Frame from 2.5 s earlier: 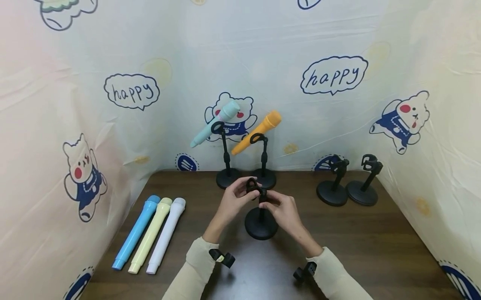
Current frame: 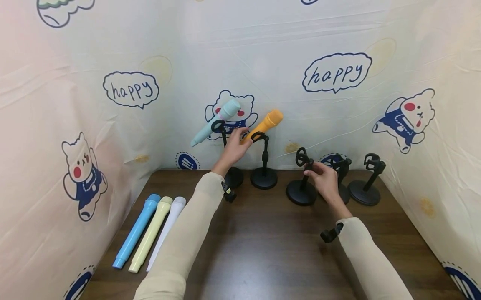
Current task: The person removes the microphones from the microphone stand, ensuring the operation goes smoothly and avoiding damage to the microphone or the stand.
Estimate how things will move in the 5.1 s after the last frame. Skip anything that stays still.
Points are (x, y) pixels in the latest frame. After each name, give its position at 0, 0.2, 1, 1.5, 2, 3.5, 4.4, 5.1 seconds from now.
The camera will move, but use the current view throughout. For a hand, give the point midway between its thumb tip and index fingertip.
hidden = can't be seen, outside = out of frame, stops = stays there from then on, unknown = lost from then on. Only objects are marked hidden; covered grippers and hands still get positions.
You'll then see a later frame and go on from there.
orange microphone: (259, 131) (259, 131) (259, 131) (258, 133) (259, 134) (266, 152) (268, 170) (265, 176)
black microphone stand: (265, 160) (265, 160) (265, 160) (264, 162) (265, 163) (273, 186) (274, 204) (275, 208)
left hand: (243, 134) (245, 133) (251, 133) (252, 135) (253, 137) (259, 155) (261, 174) (259, 179)
right hand: (299, 168) (300, 167) (301, 167) (301, 167) (301, 167) (275, 184) (264, 198) (265, 201)

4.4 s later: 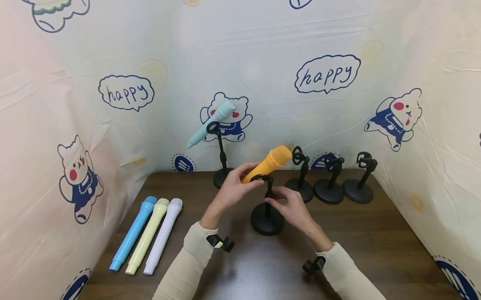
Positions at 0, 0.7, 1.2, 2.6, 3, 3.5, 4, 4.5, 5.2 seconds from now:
orange microphone: (262, 169) (259, 175) (256, 182) (256, 181) (256, 181) (256, 181) (256, 179) (256, 175) (255, 168)
left hand: (255, 173) (254, 178) (252, 184) (251, 171) (252, 170) (252, 169) (253, 168) (251, 163) (252, 154)

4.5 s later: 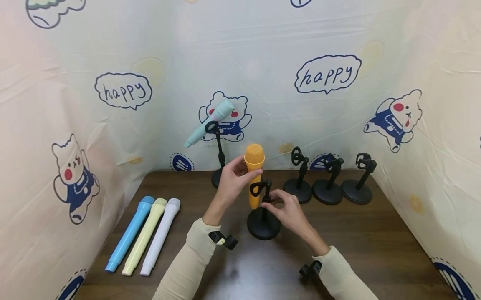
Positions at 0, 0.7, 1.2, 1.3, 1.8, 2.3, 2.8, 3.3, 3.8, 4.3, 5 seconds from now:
orange microphone: (255, 176) (255, 169) (253, 164) (253, 162) (252, 156) (249, 149) (244, 144) (229, 138) (214, 148) (199, 164) (188, 186)
left hand: (250, 163) (251, 154) (249, 148) (249, 147) (246, 141) (242, 133) (236, 126) (223, 118) (208, 128) (195, 144) (187, 167)

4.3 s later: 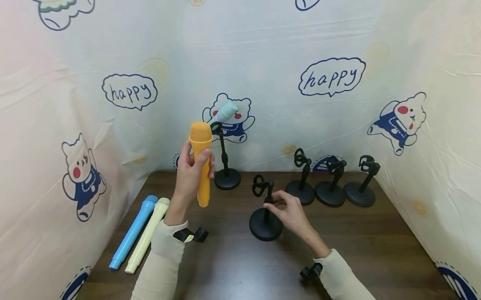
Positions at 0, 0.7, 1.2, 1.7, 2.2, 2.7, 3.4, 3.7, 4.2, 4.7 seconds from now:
orange microphone: (202, 164) (192, 186) (186, 201) (184, 215) (184, 224) (182, 229) (180, 234) stops
left hand: (199, 144) (190, 167) (186, 180) (181, 196) (182, 206) (182, 211) (179, 216) (179, 215) (178, 214) (192, 202)

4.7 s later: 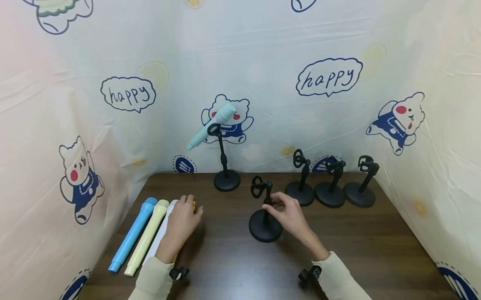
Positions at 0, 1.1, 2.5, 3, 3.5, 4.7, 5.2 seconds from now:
left hand: (191, 204) (256, 185) stops

